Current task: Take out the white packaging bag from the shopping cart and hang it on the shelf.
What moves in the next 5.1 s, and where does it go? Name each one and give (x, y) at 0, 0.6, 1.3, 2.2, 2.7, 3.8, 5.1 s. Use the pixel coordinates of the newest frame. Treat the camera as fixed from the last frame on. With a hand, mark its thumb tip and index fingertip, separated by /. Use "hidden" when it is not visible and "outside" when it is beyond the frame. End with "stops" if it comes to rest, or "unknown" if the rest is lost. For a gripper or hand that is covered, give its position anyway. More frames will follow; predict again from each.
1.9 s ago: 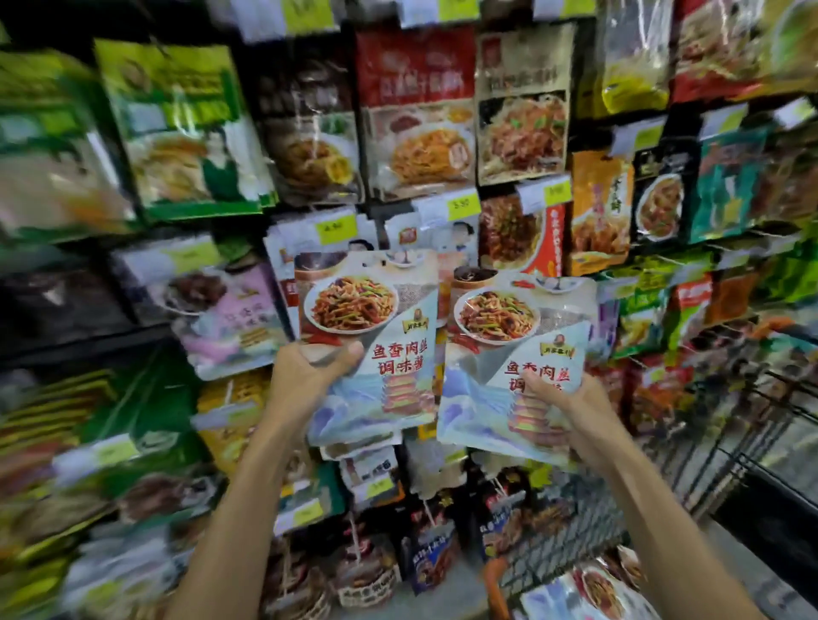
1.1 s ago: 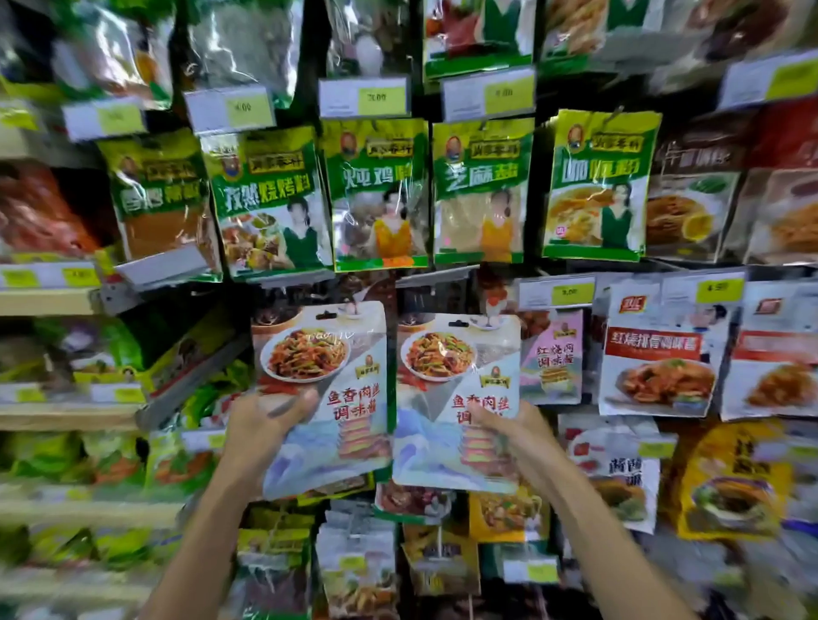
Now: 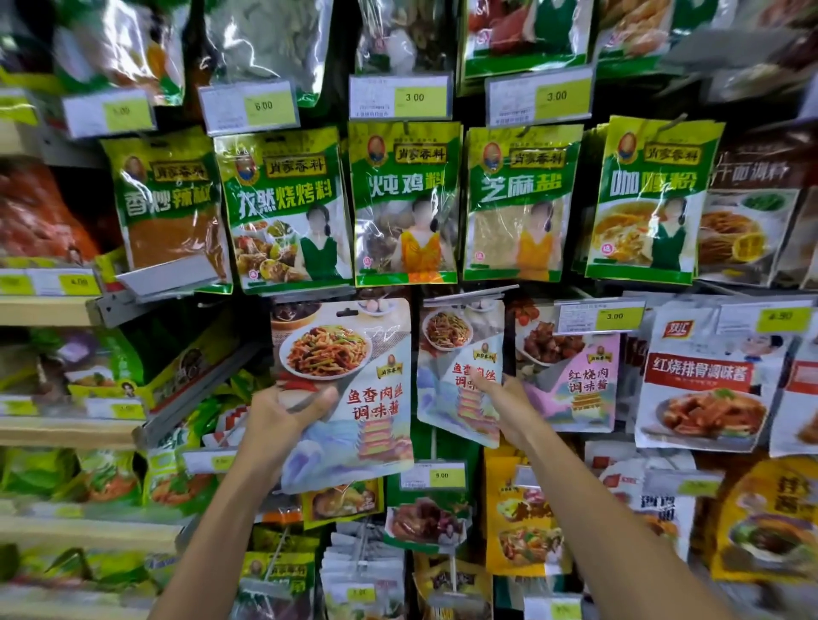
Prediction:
white and blue sauce packet: (344, 392) (444, 413) (466, 384) (461, 358) (472, 328) stops
left hand: (335, 391)/(317, 427) (417, 402)/(406, 431) (352, 174)/(347, 151) (417, 109)/(398, 67) (403, 122)/(393, 88) outside outside
right hand: (466, 370)/(467, 376) (451, 405)/(450, 393) (470, 375)/(474, 382) (476, 352)/(487, 367) (489, 373)/(493, 372) outside outside

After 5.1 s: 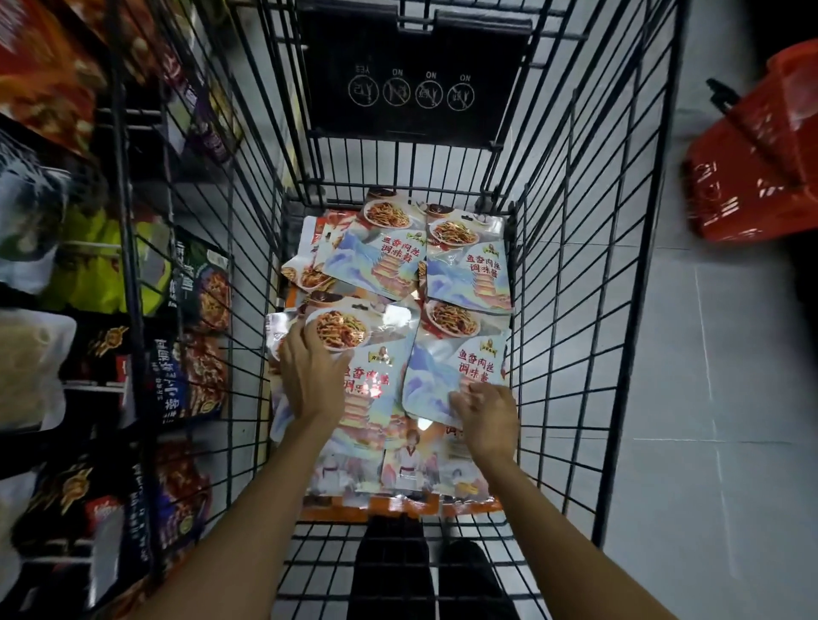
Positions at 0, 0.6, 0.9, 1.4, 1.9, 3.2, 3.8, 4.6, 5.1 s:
white and blue sauce packet: (454, 364) (448, 366) (444, 376) (434, 379) outside hidden hidden hidden hidden
white and blue sauce packet: (358, 371) (348, 378) (344, 389) (296, 388) hidden hidden hidden hidden hidden
left hand: (351, 351)/(310, 319) (345, 372)/(306, 350) (343, 390)/(326, 373) (295, 375)/(276, 356) unknown
right hand: (454, 394)/(469, 389) (443, 379)/(461, 385) (436, 397)/(448, 394) (428, 396)/(436, 399) (369, 588)/(414, 522) unknown

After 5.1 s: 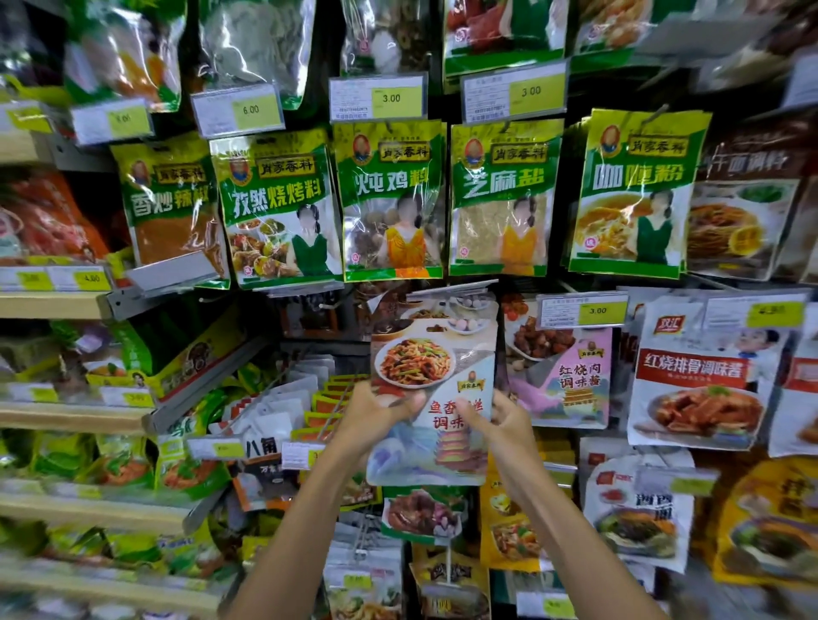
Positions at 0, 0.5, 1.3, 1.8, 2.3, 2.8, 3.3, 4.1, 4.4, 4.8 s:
white and blue sauce packet: (431, 403) (445, 373) (448, 359) (454, 345) stops
left hand: (426, 397)/(420, 384) (326, 191)/(323, 176) (388, 108)/(375, 71) (384, 109)/(373, 75) (613, 367)/(611, 375) outside outside outside outside outside
right hand: (455, 399)/(456, 392) (467, 367)/(469, 375) (469, 353)/(476, 354) (493, 363)/(503, 356) (738, 519)/(714, 532) outside outside outside outside outside

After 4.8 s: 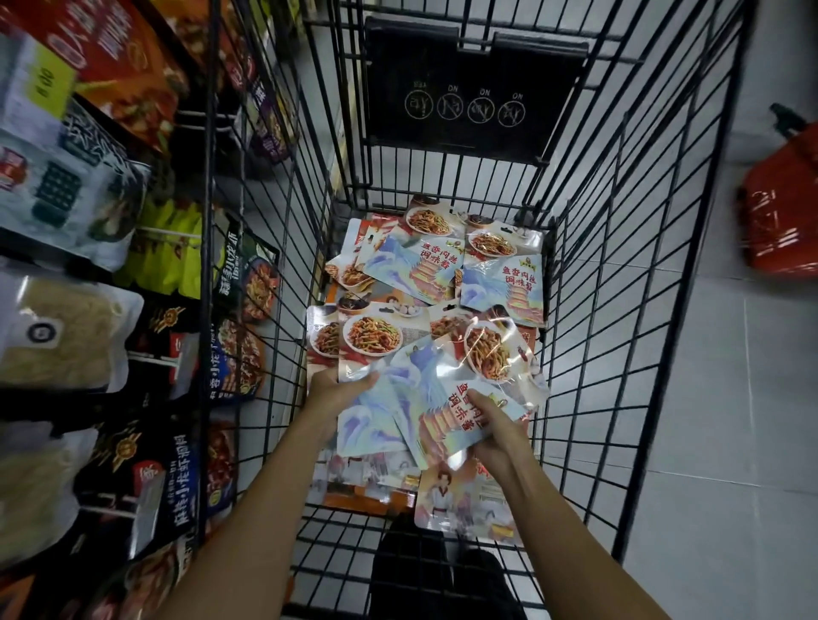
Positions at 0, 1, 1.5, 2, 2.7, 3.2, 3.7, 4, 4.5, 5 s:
right hand: (461, 397)/(465, 391) outside/(361, 518) unknown

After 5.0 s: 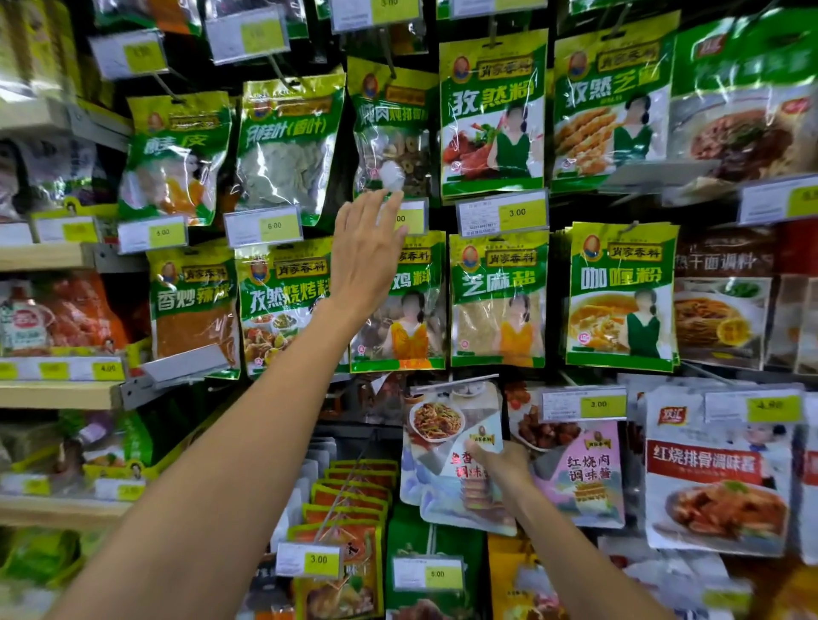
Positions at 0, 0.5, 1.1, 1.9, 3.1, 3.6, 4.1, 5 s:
left hand: (401, 225)/(392, 192) (397, 224)/(388, 187) (686, 579)/(693, 583) outside outside outside outside outside
right hand: (467, 442)/(477, 455) (470, 441)/(489, 456) outside unknown

